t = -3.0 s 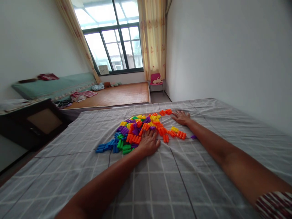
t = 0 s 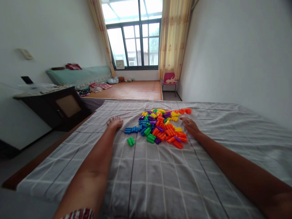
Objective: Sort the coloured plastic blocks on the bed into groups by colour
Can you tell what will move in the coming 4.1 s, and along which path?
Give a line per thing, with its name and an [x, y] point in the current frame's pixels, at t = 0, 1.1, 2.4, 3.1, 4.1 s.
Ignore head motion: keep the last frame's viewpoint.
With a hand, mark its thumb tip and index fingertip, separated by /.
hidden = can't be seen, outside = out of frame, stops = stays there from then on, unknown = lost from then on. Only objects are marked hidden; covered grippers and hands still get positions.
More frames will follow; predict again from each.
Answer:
pile of coloured plastic blocks: [160, 127] [160, 126] [167, 130] [175, 132] [168, 136]
left hand: [123, 118]/[120, 116] [155, 112]/[155, 114] [156, 121]/[155, 122] [151, 129]/[149, 129] [167, 110]/[165, 110]
right hand: [183, 118]/[178, 119] [179, 108]/[179, 110] [196, 125]/[193, 127] [203, 128]/[199, 127] [199, 127]/[195, 127]

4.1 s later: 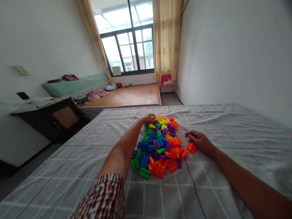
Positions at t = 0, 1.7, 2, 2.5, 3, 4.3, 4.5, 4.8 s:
pile of coloured plastic blocks: [160, 146] [172, 153] [174, 157] [165, 151] [165, 151] [163, 145] [168, 143] [162, 140]
left hand: [156, 117]/[156, 118] [185, 175]/[190, 162] [178, 158]/[181, 148] [148, 130]/[149, 128] [161, 196]/[167, 161] [158, 135]/[157, 125] [160, 140]/[162, 132] [136, 124]/[136, 120]
right hand: [188, 136]/[185, 136] [214, 138]/[209, 133] [204, 133]/[202, 129] [176, 133]/[174, 125] [187, 166]/[176, 142] [167, 134]/[165, 126] [180, 127]/[179, 124] [183, 140]/[181, 136]

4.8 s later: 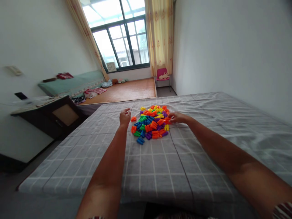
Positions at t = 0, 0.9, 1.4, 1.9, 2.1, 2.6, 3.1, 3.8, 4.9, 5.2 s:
orange plastic block: hidden [168, 106] [180, 112] [176, 115] [183, 103] [181, 108] [183, 106] hidden [179, 106] [179, 106]
orange plastic block: hidden hidden [169, 113] [169, 113] [169, 113] [169, 113] [169, 113] [169, 113] [186, 105] [185, 106]
left hand: [130, 112]/[131, 109] [130, 120]/[132, 117] [133, 116]/[134, 117] stops
right hand: [169, 122]/[168, 120] [168, 107]/[167, 107] [180, 114]/[180, 110] [178, 113]/[175, 111] [181, 107]/[179, 105] [181, 110]/[180, 106] [183, 108]/[182, 107] [176, 108]/[172, 105] [187, 107]/[186, 106] [185, 107]/[185, 106]

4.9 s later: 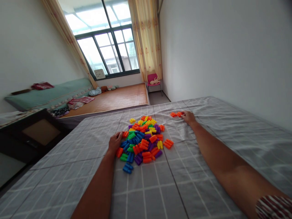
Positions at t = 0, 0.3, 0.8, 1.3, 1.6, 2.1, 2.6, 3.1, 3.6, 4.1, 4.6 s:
orange plastic block: [162, 128] [162, 128] [162, 128] [171, 126] [170, 126] [186, 113] [182, 114] stops
orange plastic block: hidden hidden hidden hidden hidden [154, 139] [154, 139] [153, 139] [167, 127] stops
orange plastic block: hidden hidden hidden hidden hidden [146, 148] [146, 148] [146, 148] [146, 148] [147, 147] [170, 129]
right hand: [181, 116]/[180, 114] [179, 115]/[179, 114] [169, 121]/[166, 118] [170, 125]/[173, 122] [174, 129]/[168, 125] [183, 114]/[186, 112] [183, 113]/[182, 109] [155, 142]/[153, 138] [167, 121]/[164, 119] [151, 145]/[146, 143] [176, 126]/[172, 122]

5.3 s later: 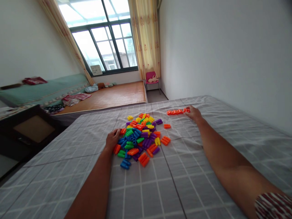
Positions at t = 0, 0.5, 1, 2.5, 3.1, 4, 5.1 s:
orange plastic block: [167, 127] [167, 127] [167, 126] [185, 111] stops
orange plastic block: hidden hidden hidden hidden hidden [146, 125] [166, 124]
left hand: [121, 130]/[123, 130] [120, 130]/[122, 130] [121, 130]/[123, 130] [121, 130]/[123, 130] [120, 130]/[123, 130] [119, 129]/[121, 127] [113, 134]/[116, 130]
right hand: [185, 112]/[185, 109] [186, 113]/[186, 112] [167, 124]/[167, 122] [169, 119]/[168, 119] [148, 126]/[145, 125] [149, 125]/[148, 122] [164, 121]/[168, 120]

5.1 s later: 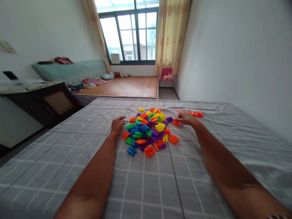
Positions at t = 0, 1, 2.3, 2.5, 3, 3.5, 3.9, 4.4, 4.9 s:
orange plastic block: [176, 123] [183, 111] stops
orange plastic block: [132, 120] [132, 120] [132, 120] [132, 120] [132, 120] [132, 120] [132, 119] [132, 117] [195, 108]
left hand: [123, 120]/[126, 118] [125, 121]/[127, 119] [126, 121]/[128, 120] [126, 121]/[128, 119] [126, 121]/[128, 120] [127, 121]/[129, 119] [132, 123]/[132, 117] [131, 123]/[131, 117] [130, 122]/[131, 119]
right hand: [175, 119]/[179, 120] [182, 113]/[182, 109] [179, 112]/[178, 109] [191, 112]/[189, 109] [183, 110]/[180, 106] [149, 116]/[150, 116] [135, 118]/[134, 116] [133, 121]/[131, 115] [195, 111]/[192, 103]

